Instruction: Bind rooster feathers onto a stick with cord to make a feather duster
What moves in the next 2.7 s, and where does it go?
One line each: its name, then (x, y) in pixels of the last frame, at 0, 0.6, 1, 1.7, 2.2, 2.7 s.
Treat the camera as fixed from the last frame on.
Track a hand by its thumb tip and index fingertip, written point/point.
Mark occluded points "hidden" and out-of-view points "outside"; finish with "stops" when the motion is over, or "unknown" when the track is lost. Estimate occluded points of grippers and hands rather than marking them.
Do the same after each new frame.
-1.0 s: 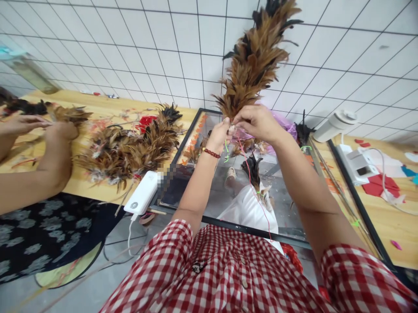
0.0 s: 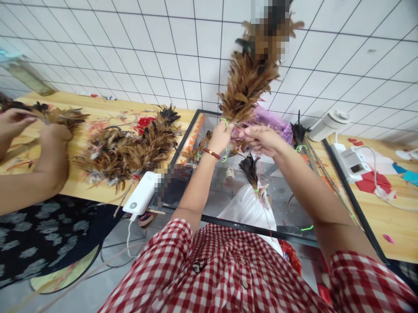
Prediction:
brown and black feather duster: (253, 65) (302, 120) (295, 138) (216, 48) (217, 58) (246, 68)
thin red cord: (259, 183) (280, 179) (301, 174) (257, 141) (230, 132) (275, 200)
left hand: (234, 124)/(229, 128) (248, 139)/(247, 133) (239, 142)/(238, 143) (209, 108)/(205, 118) (214, 113)/(215, 120) (232, 121)/(231, 124)
right hand: (241, 130)/(243, 138) (243, 118)/(244, 120) (284, 124)/(282, 126) (279, 160)/(281, 162) (237, 153)/(234, 153) (237, 124)/(231, 128)

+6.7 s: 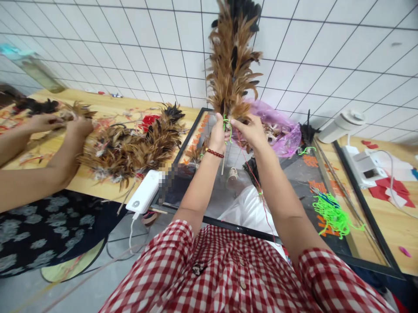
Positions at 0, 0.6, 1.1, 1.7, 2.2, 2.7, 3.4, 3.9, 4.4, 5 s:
brown and black feather duster: (232, 63) (241, 51) (265, 56) (319, 126) (312, 105) (200, 43) (207, 51) (216, 65) (210, 93) (244, 83)
thin red cord: (260, 193) (268, 213) (280, 180) (286, 178) (317, 207) (258, 147) (234, 169) (236, 148) hidden hidden
left hand: (222, 105)/(228, 124) (238, 110)/(237, 116) (236, 124)/(235, 126) (252, 142)/(256, 132) (228, 134)/(223, 136) (198, 95)/(206, 106) (208, 105)/(217, 112) (221, 124)/(223, 134) (216, 142)/(221, 146) (231, 144)/(227, 151)
right hand: (225, 119)/(232, 119) (231, 115)/(236, 115) (249, 126)/(250, 130) (256, 120)/(260, 118) (286, 125)/(285, 124) (267, 135)/(265, 134) (213, 162)/(205, 161) (231, 163)/(228, 161) (227, 163)/(232, 164) (229, 156)/(233, 150)

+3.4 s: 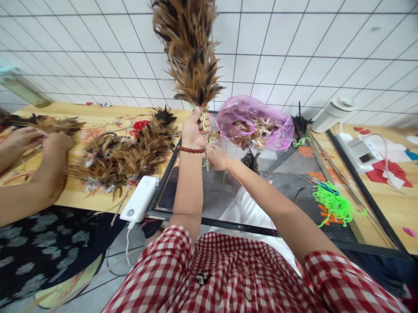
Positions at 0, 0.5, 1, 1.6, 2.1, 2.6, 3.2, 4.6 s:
brown and black feather duster: (189, 48) (199, 61) (198, 92) (230, 77) (248, 85) (239, 82) (290, 126) (238, 75)
thin red cord: (230, 167) (230, 145) hidden hidden hidden hidden (276, 196) (258, 148)
left hand: (197, 104)/(206, 110) (212, 122)/(215, 131) (210, 141)/(215, 145) (225, 142)/(221, 149) (235, 145)/(227, 153) (225, 145)/(223, 150) (241, 165)/(240, 157) (216, 137)/(223, 142)
right hand: (209, 163)/(201, 162) (227, 162)/(224, 160) (223, 163)/(229, 162) (223, 153)/(227, 147) (225, 153)/(229, 146) (229, 159)/(227, 154) (240, 146)/(237, 146) (280, 183)/(281, 177)

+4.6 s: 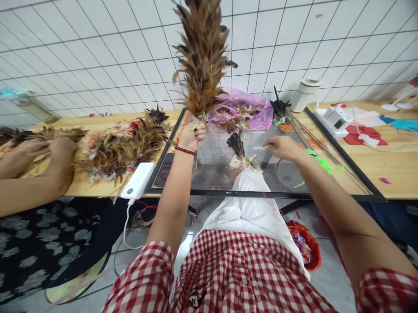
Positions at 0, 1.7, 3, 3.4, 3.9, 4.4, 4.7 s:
brown and black feather duster: (202, 59) (204, 74) (207, 87) (210, 94) (214, 92) (236, 88) (277, 109)
thin red cord: (238, 127) (254, 179) hidden hidden hidden (275, 169) (274, 168)
brown feather tuft: hidden hidden (189, 105) (223, 118) hidden hidden hidden
left hand: (198, 119)/(202, 119) (210, 127)/(212, 129) (217, 135)/(219, 136) (217, 133)/(223, 134) (219, 131)/(221, 136) (225, 132)/(222, 137) (233, 144)/(228, 143)
right hand: (262, 155)/(263, 150) (209, 140)/(214, 142) (186, 119)/(191, 122) (217, 129)/(221, 128) (217, 131)/(221, 128) (234, 124)/(234, 128) (227, 123)/(227, 125)

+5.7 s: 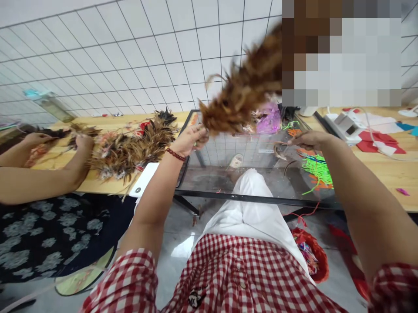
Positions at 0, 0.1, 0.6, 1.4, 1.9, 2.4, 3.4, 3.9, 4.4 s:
brown and black feather duster: (258, 76) (230, 56) (176, 75) (192, 91) (205, 85) (220, 88) (263, 126) (215, 73) (209, 80)
thin red cord: (307, 161) (304, 157) (221, 149) (241, 171) (250, 180) (255, 163) (313, 157) (258, 161) (242, 173)
small brown feather bunch: (203, 129) (203, 129) (203, 129) (203, 129) (203, 129) (203, 129) (203, 129) (209, 128) (215, 128)
left hand: (212, 127)/(205, 133) (204, 114)/(200, 124) (194, 120)/(198, 126) (202, 128)/(205, 134) (213, 124)/(211, 135) (216, 135)/(213, 138) (215, 144)/(212, 149) (208, 119)/(212, 128) (204, 123)/(209, 131)
right hand: (281, 140)/(290, 145) (281, 144)/(287, 148) (237, 128)/(237, 130) (208, 129)/(214, 131) (210, 132)/(217, 133) (224, 133)/(225, 136) (284, 95)/(291, 102) (248, 123)/(252, 128) (215, 131)/(222, 140)

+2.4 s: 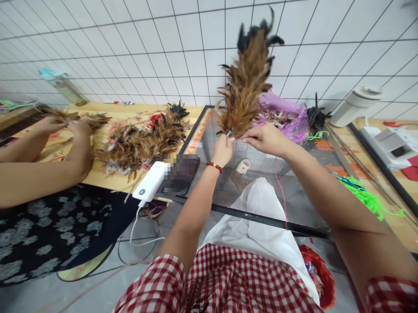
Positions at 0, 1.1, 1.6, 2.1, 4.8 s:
brown and black feather duster: (246, 85) (293, 136) (246, 66) (234, 74) (260, 77)
thin red cord: (277, 178) (348, 180) (280, 176) (258, 186) (290, 181)
small brown feather bunch: (223, 132) (223, 132) (229, 132) (234, 131) hidden
left hand: (233, 138)/(228, 142) (231, 149)/(227, 155) (228, 121)/(230, 132) (222, 124)/(226, 134) (233, 139)/(234, 141)
right hand: (244, 138)/(243, 142) (324, 100)/(329, 109) (278, 133)/(280, 138) (234, 135)/(239, 145) (259, 134)/(257, 138)

